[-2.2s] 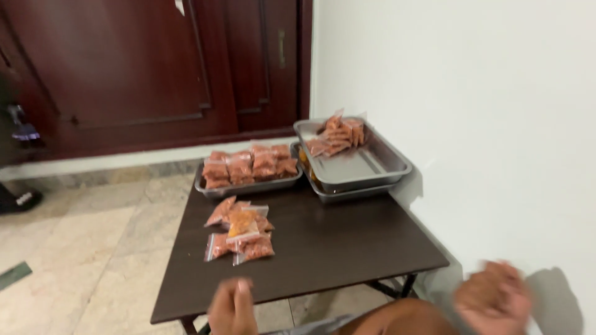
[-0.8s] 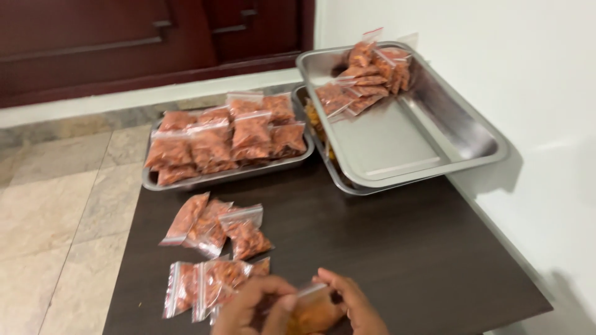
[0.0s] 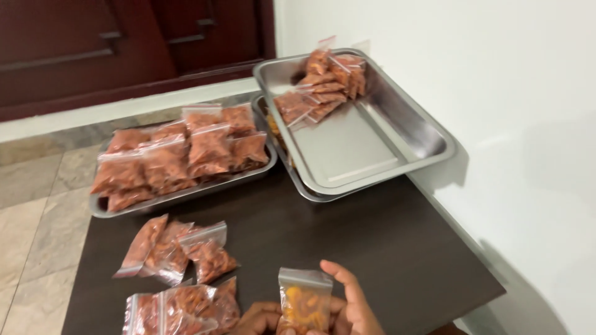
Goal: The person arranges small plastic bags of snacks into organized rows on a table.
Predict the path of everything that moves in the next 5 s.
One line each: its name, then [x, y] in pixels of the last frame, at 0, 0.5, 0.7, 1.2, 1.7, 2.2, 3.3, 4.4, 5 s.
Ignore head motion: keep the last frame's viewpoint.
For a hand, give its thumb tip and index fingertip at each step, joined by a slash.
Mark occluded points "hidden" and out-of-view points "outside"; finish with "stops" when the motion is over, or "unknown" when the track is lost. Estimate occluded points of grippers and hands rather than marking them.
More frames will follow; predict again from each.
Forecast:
bag of yellow snacks: [304, 302] [324, 312] [308, 316] [282, 305] [304, 286] [289, 288] [388, 229] [380, 236] [380, 236]
bag of red-orange snacks: [189, 310] [189, 310] [189, 310] [189, 310] [189, 310] [183, 299] [276, 323] [270, 294] [305, 314]
right hand: [307, 332]/[326, 262] [320, 328]/[324, 272] [320, 315]/[327, 296] [338, 296]/[342, 283] [335, 304]/[335, 302] outside/[283, 316] [380, 261]/[386, 235] outside/[315, 307] [319, 322]/[317, 303]

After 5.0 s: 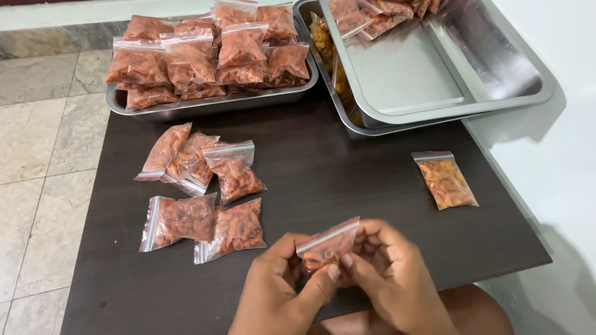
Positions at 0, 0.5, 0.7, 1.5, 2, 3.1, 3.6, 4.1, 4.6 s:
bag of yellow snacks: [445, 181] [445, 181] [445, 181] [445, 181] [445, 181] [445, 181] [451, 160] [457, 159] [457, 159]
bag of red-orange snacks: [328, 249] [338, 268] [335, 265] [321, 236] [344, 249] [375, 191] [395, 186] [404, 168] [415, 165]
left hand: [333, 268]/[331, 249] [325, 268]/[320, 256] [317, 260]/[317, 225] [330, 257]/[317, 250] [323, 252]/[305, 211] [332, 283]/[319, 234] [268, 265]/[245, 243] [258, 259]/[245, 215] [249, 256]/[237, 240]
right hand: [345, 259]/[344, 240] [355, 258]/[357, 255] [347, 263]/[361, 252] [360, 250]/[356, 230] [347, 256]/[362, 201] [377, 219]/[366, 203] [441, 200]/[447, 170] [398, 215]/[396, 189] [326, 275]/[322, 243]

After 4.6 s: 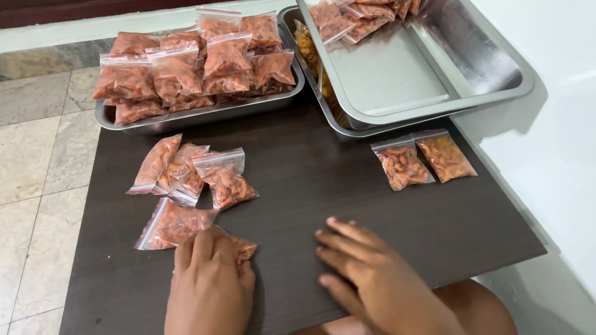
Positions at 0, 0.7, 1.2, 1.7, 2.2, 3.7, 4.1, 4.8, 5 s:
bag of red-orange snacks: [233, 249] [344, 256] [328, 263] [322, 257] [321, 263] [326, 249] [324, 244] [470, 222] [473, 222]
bag of red-orange snacks: [176, 224] [176, 224] [176, 224] [176, 224] [176, 224] [176, 224] [174, 220] [182, 232] [184, 235]
left hand: [245, 263]/[232, 248] [329, 291]/[311, 252] [316, 269]/[322, 259] [315, 274]/[318, 249] [313, 274]/[329, 262] [277, 240]/[245, 203] [227, 256]/[215, 232] [222, 254]/[194, 222] [196, 256]/[192, 236]
right hand: [321, 279]/[316, 246] [366, 249]/[337, 240] [344, 289]/[345, 239] [339, 282]/[342, 220] [334, 286]/[317, 269] [346, 259]/[353, 241] [324, 267]/[326, 258] [472, 231]/[469, 251] [442, 240]/[434, 242]

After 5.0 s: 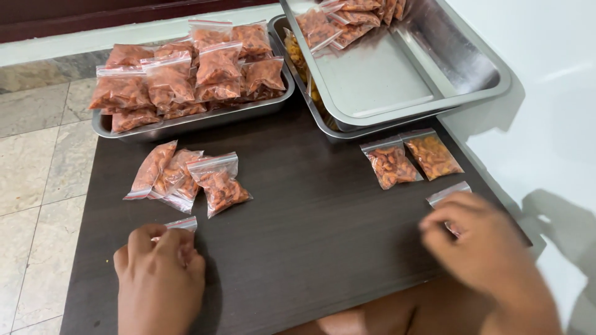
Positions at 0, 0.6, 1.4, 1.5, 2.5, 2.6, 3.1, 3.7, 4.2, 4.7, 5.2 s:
bag of red-orange snacks: [180, 237] [295, 232] [314, 246] [314, 245] [303, 247] [304, 247] [330, 248] [319, 246] [328, 241] [414, 231] [409, 230]
bag of red-orange snacks: [219, 183] [219, 183] [219, 183] [219, 183] [219, 183] [219, 183] [219, 183] [219, 183] [220, 178] [213, 183] [212, 194]
left hand: [192, 258]/[187, 238] [282, 249]/[287, 215] [319, 258]/[305, 242] [321, 259]/[304, 241] [298, 242]/[295, 240] [299, 242]/[296, 238] [293, 245]/[301, 233] [305, 265]/[285, 212] [253, 246]/[244, 211] [247, 242]/[232, 211] [261, 241]/[235, 199]
right hand: [430, 232]/[423, 235] [319, 262]/[314, 216] [331, 257]/[345, 194] [330, 258]/[341, 198] [328, 250]/[339, 246] [322, 255]/[324, 254] [330, 265]/[325, 246] [334, 252]/[352, 208] [337, 264]/[332, 245] [441, 229]/[432, 211] [425, 230]/[419, 221]

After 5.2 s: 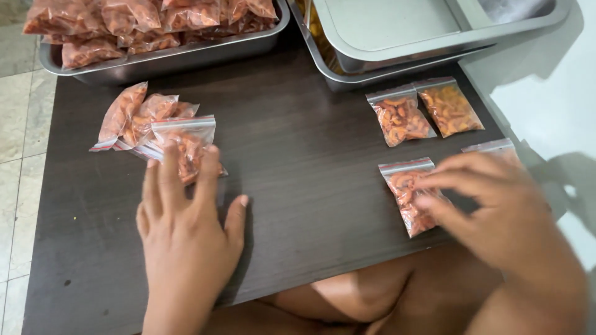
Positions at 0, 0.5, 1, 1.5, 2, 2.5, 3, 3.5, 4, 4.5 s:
bag of red-orange snacks: [413, 195] [431, 188] [436, 189] stops
bag of red-orange snacks: [186, 147] [194, 153] [286, 210] [315, 191] [312, 206] [299, 235] [320, 209] [306, 257] [304, 248] [297, 213]
left hand: [242, 202]/[211, 154] [256, 210]/[229, 176] [282, 213]/[245, 175] [286, 246]/[289, 197] [306, 233]/[310, 215] [298, 222]/[274, 184] [306, 238]/[307, 226] [301, 233]/[287, 194] [315, 251]/[293, 252] [245, 242]/[282, 204]
right hand: [429, 195]/[425, 185] [440, 182]/[420, 175] [293, 251]/[293, 208] [322, 227]/[322, 199] [326, 216]/[328, 209] [306, 267]/[294, 234] [337, 232]/[326, 218] [315, 256]/[314, 197] [319, 252]/[320, 209] [332, 260]/[315, 223]

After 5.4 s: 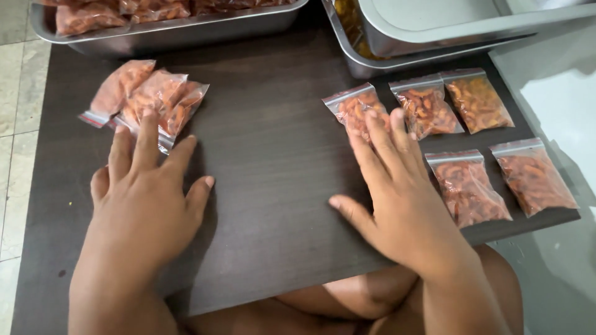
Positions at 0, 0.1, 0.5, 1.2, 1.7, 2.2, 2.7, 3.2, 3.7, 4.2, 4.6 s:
bag of red-orange snacks: [153, 100] [151, 99] [149, 120] [303, 225] [346, 185] [311, 201] [368, 202] [316, 227] [319, 208] [304, 184] [288, 141]
bag of red-orange snacks: [183, 112] [183, 112] [159, 135] [146, 154] [146, 154] [146, 154] [146, 154] [146, 154] [146, 154] [145, 156] [195, 187]
left hand: [208, 180]/[191, 142] [211, 181]/[175, 144] [144, 156]/[121, 137] [301, 221]/[315, 188] [329, 230]/[318, 181] [295, 213]/[303, 216] [326, 231]/[312, 196] [316, 231]/[297, 192] [300, 211]/[255, 154] [226, 197]/[188, 156] [237, 211]/[204, 193]
right hand: [334, 200]/[355, 131] [310, 234]/[318, 172] [287, 264]/[281, 215] [326, 228]/[322, 218] [337, 231]/[335, 210] [336, 213]/[353, 192] [356, 212]/[338, 213] [339, 233]/[355, 193] [340, 209]/[357, 189] [297, 265]/[311, 206] [292, 209]/[297, 161]

